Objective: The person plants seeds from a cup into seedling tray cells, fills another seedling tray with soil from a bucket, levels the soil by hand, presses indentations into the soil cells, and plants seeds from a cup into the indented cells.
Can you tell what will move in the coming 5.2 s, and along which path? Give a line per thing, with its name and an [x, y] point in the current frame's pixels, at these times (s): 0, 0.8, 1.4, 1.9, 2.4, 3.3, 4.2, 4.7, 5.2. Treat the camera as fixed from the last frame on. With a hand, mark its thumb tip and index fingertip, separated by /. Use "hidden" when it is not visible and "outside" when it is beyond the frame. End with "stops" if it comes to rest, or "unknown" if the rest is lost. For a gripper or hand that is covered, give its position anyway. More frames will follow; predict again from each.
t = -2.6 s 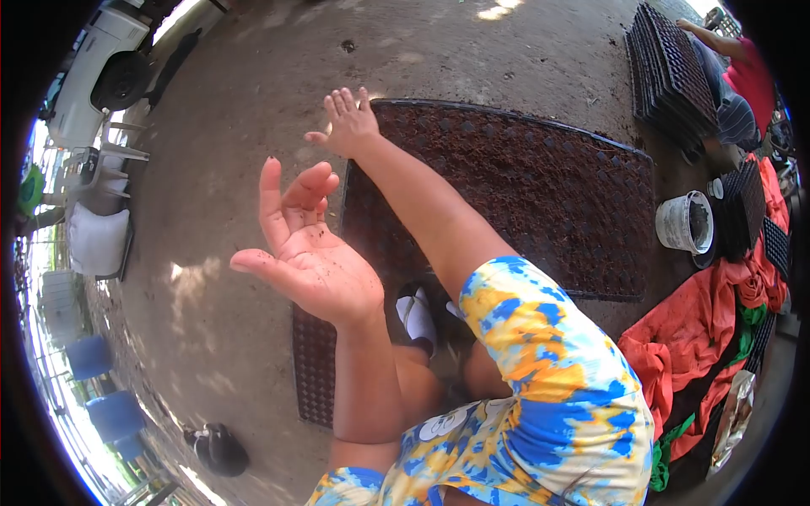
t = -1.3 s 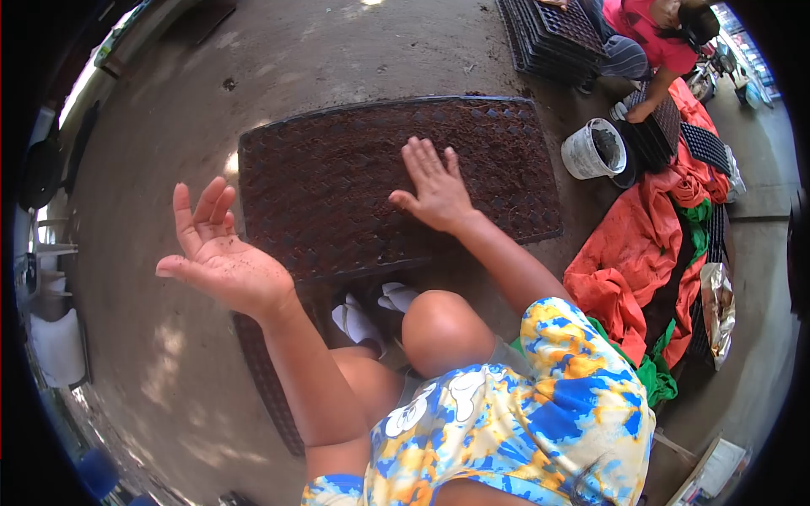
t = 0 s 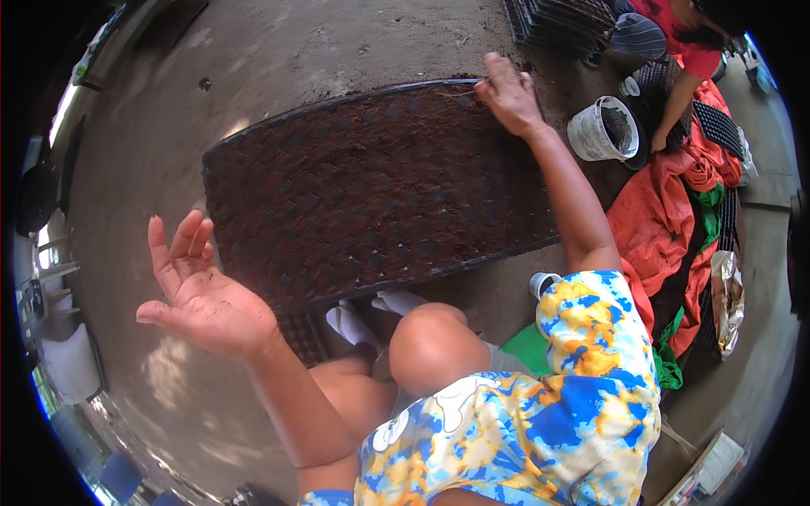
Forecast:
soil-filled black seedling tray: [377, 190] [377, 190] [377, 190] [377, 190] [377, 190] [377, 190] [232, 244] [261, 412] [311, 383]
left hand: [133, 319]/[159, 217] [117, 370]/[125, 269] [233, 349]/[253, 237] [198, 380]/[220, 262] [200, 374]/[220, 256] [175, 259]/[173, 249] [148, 370]/[149, 367] [290, 492]/[293, 493] [339, 470]/[343, 470]
right hand: [480, 83]/[502, 56] [475, 100]/[508, 75] [212, 279]/[188, 244] [219, 290]/[191, 259] [240, 340]/[208, 314] [574, 121]/[585, 123] [449, 17]/[449, 9] [206, 348]/[206, 339] [265, 327]/[266, 321]

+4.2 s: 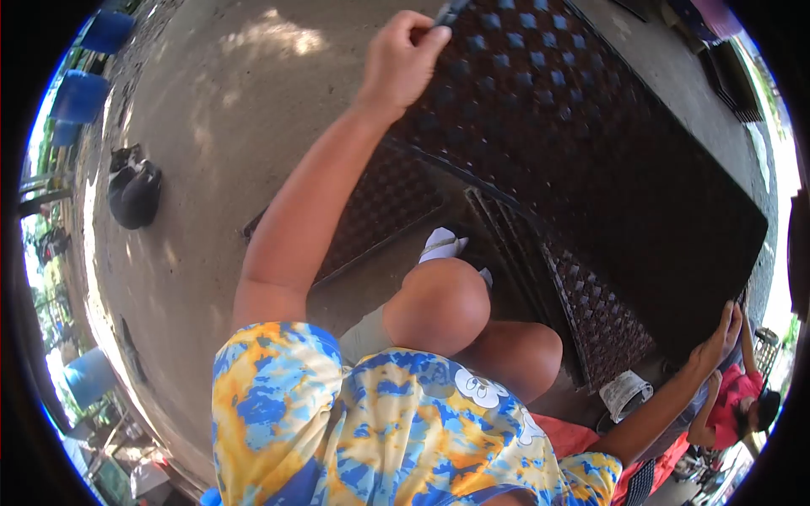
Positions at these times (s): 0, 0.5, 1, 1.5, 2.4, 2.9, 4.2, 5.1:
soil-filled black seedling tray: [595, 164] [298, 174] [334, 216] [329, 219] [501, 251] stops
small dibber stick: hidden hidden hidden hidden hidden hidden [651, 350] [626, 376]
left hand: [444, 36]/[430, 34] [199, 241]/[197, 244] [241, 282]/[242, 286] [258, 259]/[260, 272] [616, 174]/[613, 153] [597, 226]/[611, 196] unknown
right hand: [729, 303]/[729, 298] [407, 102]/[416, 101] [418, 162]/[424, 162] [411, 168]/[414, 147] [536, 367]/[538, 367] [553, 375]/[554, 380] [648, 354]/[652, 348] [622, 380]/[627, 374]

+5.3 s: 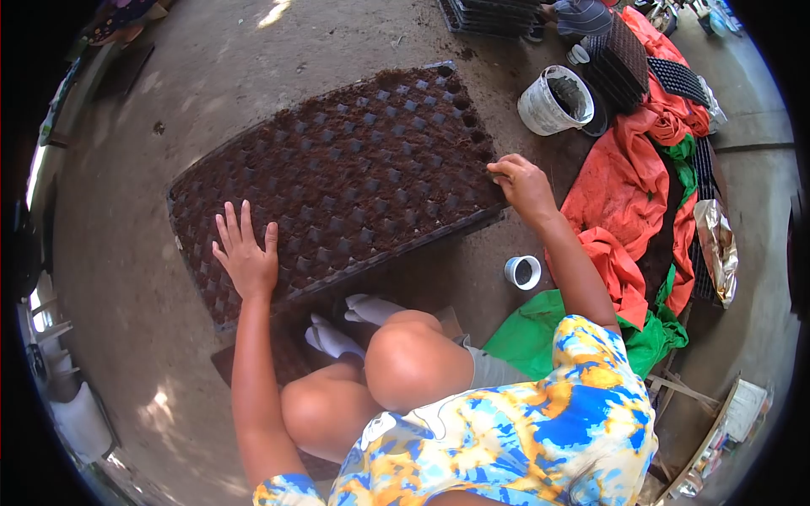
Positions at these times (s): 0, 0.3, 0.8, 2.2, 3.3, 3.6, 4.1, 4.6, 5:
small dibber stick: [490, 173] [499, 193] [474, 178] [426, 71] [462, 63] [438, 67] [405, 76] [421, 115] [437, 130]
right hand: [499, 179]/[493, 170] [502, 197]/[495, 189] [479, 176]/[473, 168] [432, 78]/[424, 72] [467, 68]/[463, 59] [443, 71]/[439, 61] [413, 79]/[408, 73] [427, 113]/[422, 110] [443, 132]/[438, 126]

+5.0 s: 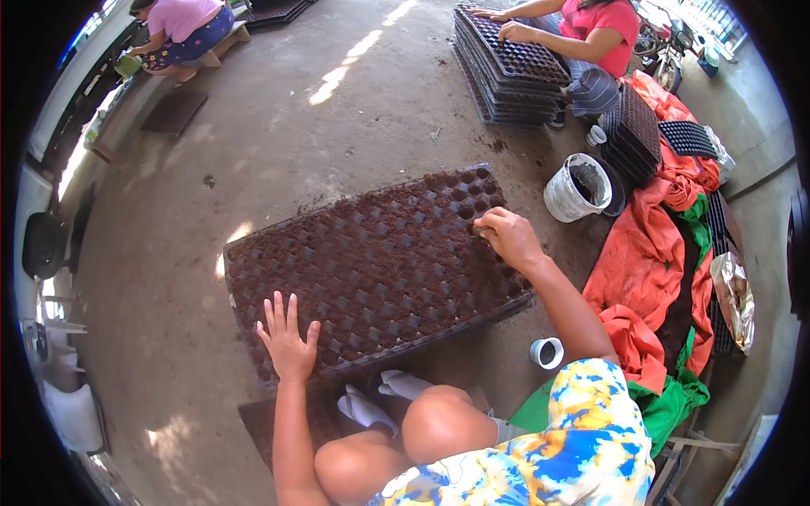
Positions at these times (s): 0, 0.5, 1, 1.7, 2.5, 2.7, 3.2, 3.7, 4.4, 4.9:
small dibber stick: [477, 230] [485, 267] [498, 301] [468, 273] [444, 218] [438, 202] [413, 191] [430, 226] [445, 260] [455, 296]
right hand: [482, 232]/[478, 227] [490, 268]/[486, 263] [501, 299]/[499, 295] [475, 276]/[472, 273] [452, 216]/[446, 212] [446, 203]/[439, 199] [420, 187]/[412, 183] [434, 222]/[429, 218] [451, 264]/[446, 260] [462, 296]/[458, 291]

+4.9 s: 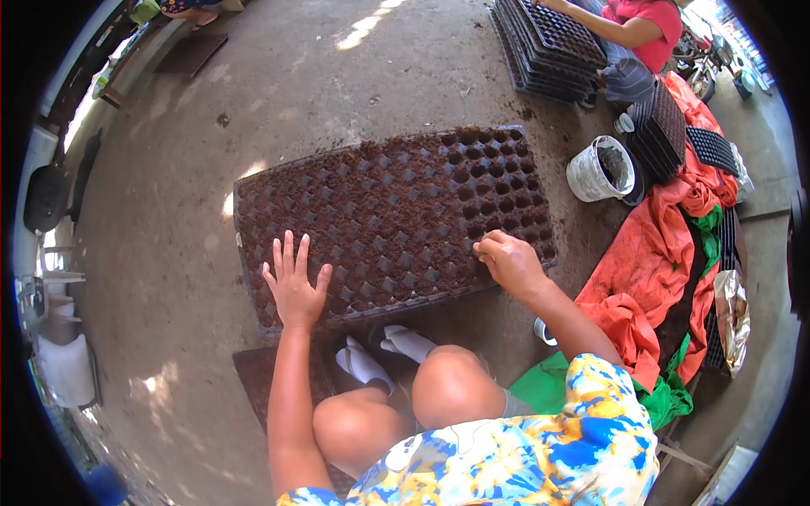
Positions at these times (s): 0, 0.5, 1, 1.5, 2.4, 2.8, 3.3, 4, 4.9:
small dibber stick: [478, 254] [461, 280] [436, 266] [425, 224] [444, 191] [447, 219] [457, 259] [410, 246] [395, 184]
right hand: [486, 255]/[482, 249] [473, 282]/[463, 277] [450, 267]/[440, 261] [435, 222]/[429, 220] [447, 190]/[442, 185] [454, 220]/[449, 214] [461, 259]/[457, 252] [417, 246]/[413, 244] [400, 179]/[394, 175]

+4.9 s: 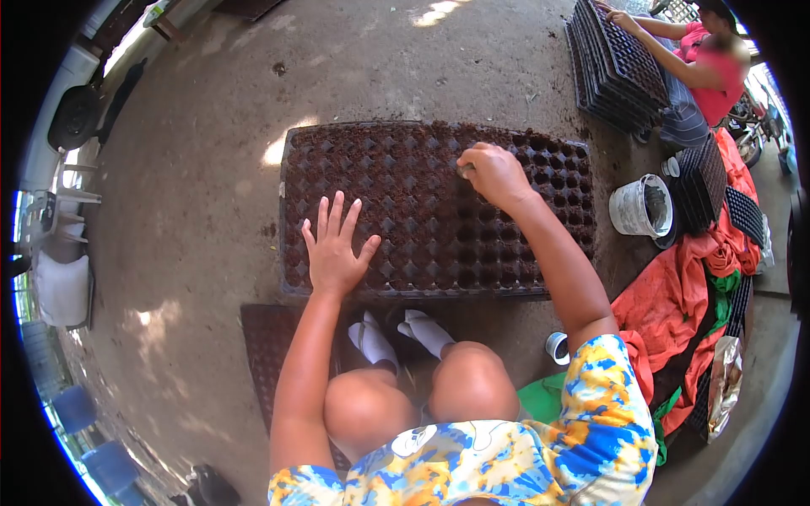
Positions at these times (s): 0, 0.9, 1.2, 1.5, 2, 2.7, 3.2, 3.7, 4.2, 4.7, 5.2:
small dibber stick: [463, 171] [502, 137] [503, 155] [481, 157] [442, 132] [446, 184] [441, 215] [438, 260] [418, 288] [413, 245] [418, 212]
right hand: [469, 167]/[464, 161] [504, 139]/[498, 130] [506, 154]/[502, 146] [484, 159]/[479, 152] [448, 133]/[441, 126] [449, 184]/[442, 178] [451, 219]/[442, 215] [455, 265]/[445, 259] [434, 293]/[427, 287] [427, 255]/[422, 249] [431, 216]/[419, 210]

